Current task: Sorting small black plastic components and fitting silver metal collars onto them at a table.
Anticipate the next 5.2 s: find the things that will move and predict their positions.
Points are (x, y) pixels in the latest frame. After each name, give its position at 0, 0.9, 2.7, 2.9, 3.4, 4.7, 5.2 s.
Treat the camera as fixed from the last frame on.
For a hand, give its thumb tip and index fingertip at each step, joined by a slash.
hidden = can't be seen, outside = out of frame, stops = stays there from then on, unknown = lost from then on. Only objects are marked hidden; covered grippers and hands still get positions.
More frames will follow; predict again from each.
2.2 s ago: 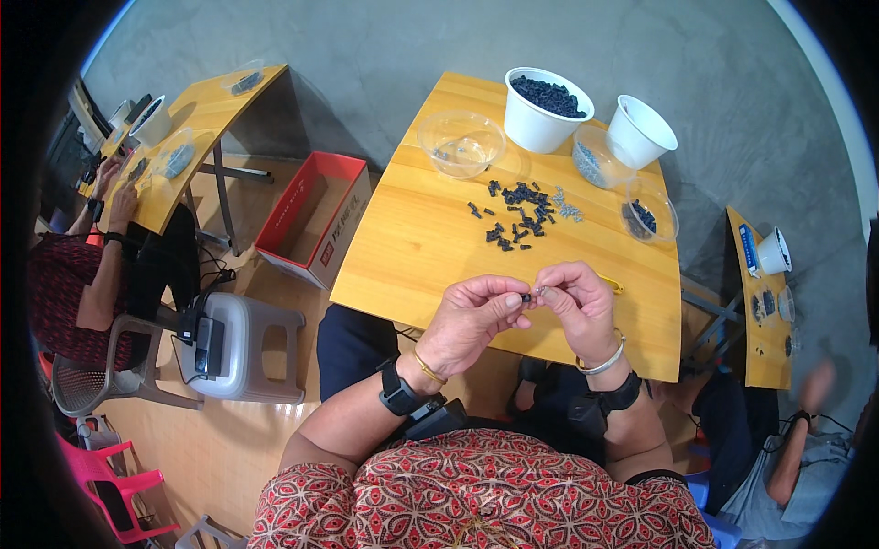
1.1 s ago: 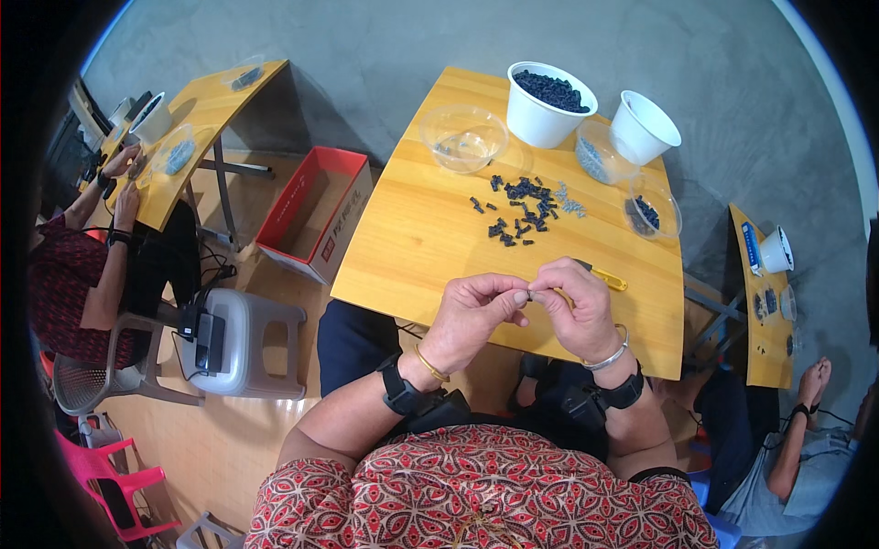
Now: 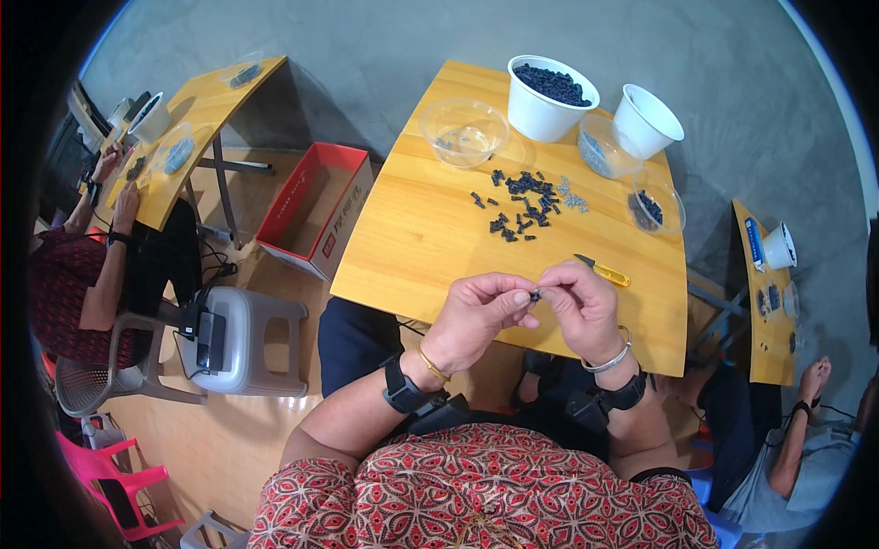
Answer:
small black plastic component: (534, 295) (531, 294) (512, 298) (511, 298) (520, 293) (511, 291) (509, 287)
left hand: (521, 298)/(532, 291) (516, 296)/(527, 289) (497, 291)/(512, 292) (498, 291)/(511, 292) (502, 293)/(514, 289) (499, 293)/(510, 287) (495, 287)/(503, 281)
right hand: (541, 293)/(542, 288) (541, 296)/(545, 294) (532, 297)/(531, 296) (529, 298)/(525, 298) (533, 291)/(529, 291) (524, 292)/(521, 291) (539, 283)/(529, 276)

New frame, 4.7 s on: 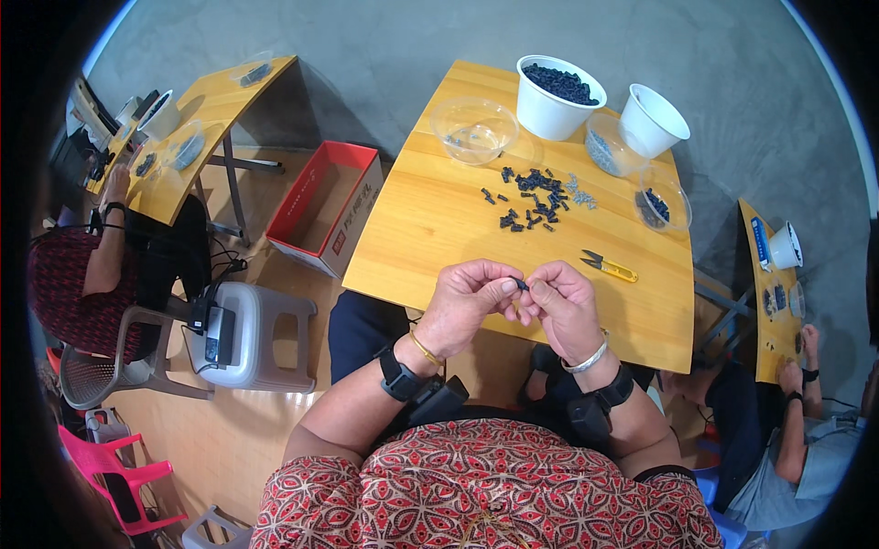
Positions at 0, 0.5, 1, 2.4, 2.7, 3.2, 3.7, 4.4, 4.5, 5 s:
small black plastic component: (521, 284) (518, 280) (521, 277) hidden hidden hidden (526, 248) (537, 275) (541, 277) (629, 229)
left hand: (509, 286)/(519, 280) (505, 280)/(513, 274) (517, 285)/(522, 272) (508, 297)/(511, 295) (509, 296)/(511, 296) (508, 293)/(506, 293) (526, 258)/(526, 260) (522, 279)/(528, 282) (525, 282)/(530, 285) (527, 290)/(530, 285)
right hand: (533, 285)/(531, 284) (548, 276)/(538, 270) (527, 294)/(529, 289) (520, 266)/(520, 272) (517, 268)/(516, 271) (517, 261)/(515, 265) (528, 268)/(534, 248) (547, 292)/(547, 270) (557, 294)/(556, 273) (634, 240)/(634, 234)

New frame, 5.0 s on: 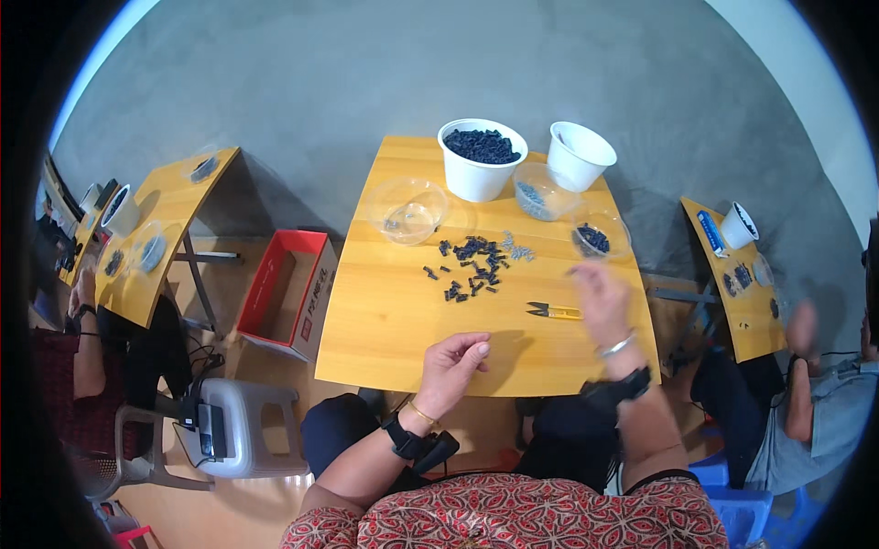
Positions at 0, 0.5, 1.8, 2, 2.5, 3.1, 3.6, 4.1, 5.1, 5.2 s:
left hand: (483, 350)/(486, 345) (489, 345)/(490, 337) (476, 330)/(484, 334) (475, 332)/(481, 335) (476, 338)/(480, 332) (476, 341)/(479, 333) (476, 343)/(480, 336) (481, 340)/(485, 337) (470, 330)/(475, 328) (472, 332)/(476, 329)
right hand: (576, 281)/(576, 275) (529, 252)/(529, 249) (486, 337)/(485, 328) (493, 331)/(492, 324) (531, 252)/(532, 249) (543, 262)/(542, 260) (537, 267)/(539, 265) (542, 259)/(544, 257) (546, 314)/(551, 313) (541, 312)/(547, 313)

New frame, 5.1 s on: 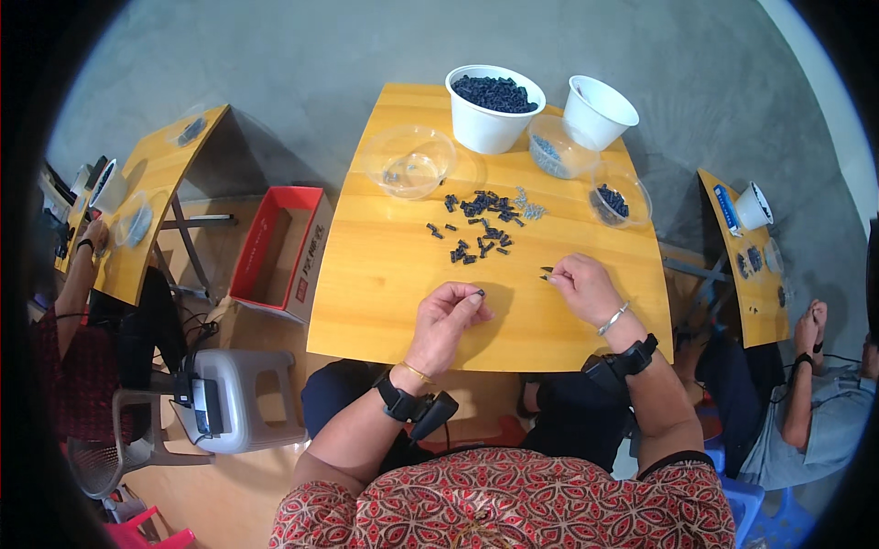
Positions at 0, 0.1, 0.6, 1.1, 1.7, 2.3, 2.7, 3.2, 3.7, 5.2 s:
small black plastic component: (481, 292) (481, 294) (491, 298) (488, 307) (489, 259) (500, 367) (504, 382) (511, 379) (513, 384) (459, 328)
small silver metal collar: hidden hidden hidden hidden hidden (539, 363) (526, 385) (522, 377) (518, 383) hidden
left hand: (474, 300)/(479, 298) (475, 303)/(480, 299) (486, 305)/(488, 300) (482, 314)/(486, 311) (479, 272)/(484, 269) (478, 374)/(499, 363) (484, 397)/(501, 380) (491, 389)/(507, 382) (500, 395)/(508, 382) (454, 337)/(460, 332)
right hand: (555, 282)/(560, 282) (550, 281)/(556, 281) (544, 276)/(548, 272) (540, 251)/(540, 252) (539, 242)/(543, 240) (542, 354)/(543, 348) (536, 382)/(538, 375) (530, 379)/(532, 375) (527, 389)/(526, 391) (480, 317)/(465, 298)

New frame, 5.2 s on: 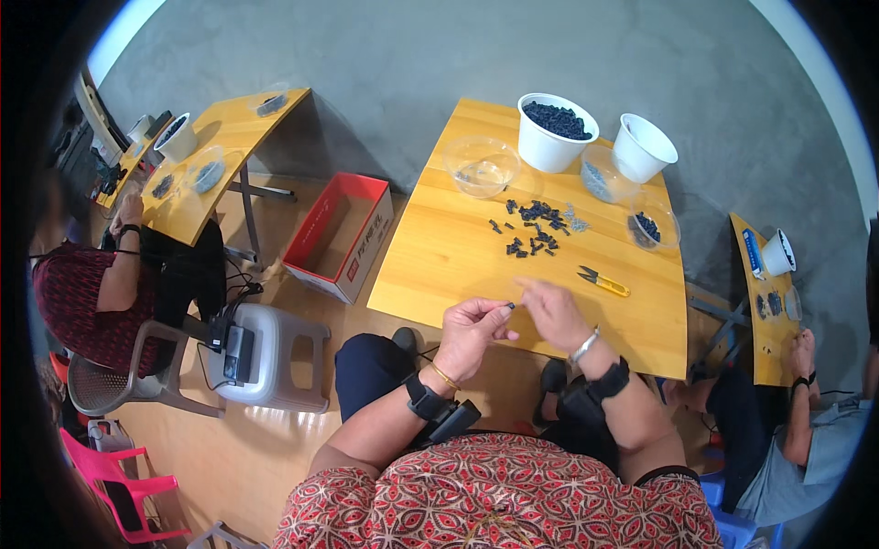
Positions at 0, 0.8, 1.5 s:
small black plastic component: (510, 305) (506, 299) (539, 314)
small black plastic component: hidden (539, 241) (562, 310)
left hand: (504, 312)/(509, 309) (497, 304)/(502, 303) (527, 319)/(534, 313)
right hand: (527, 301)/(516, 284) (539, 257)/(542, 253) (569, 304)/(566, 304)

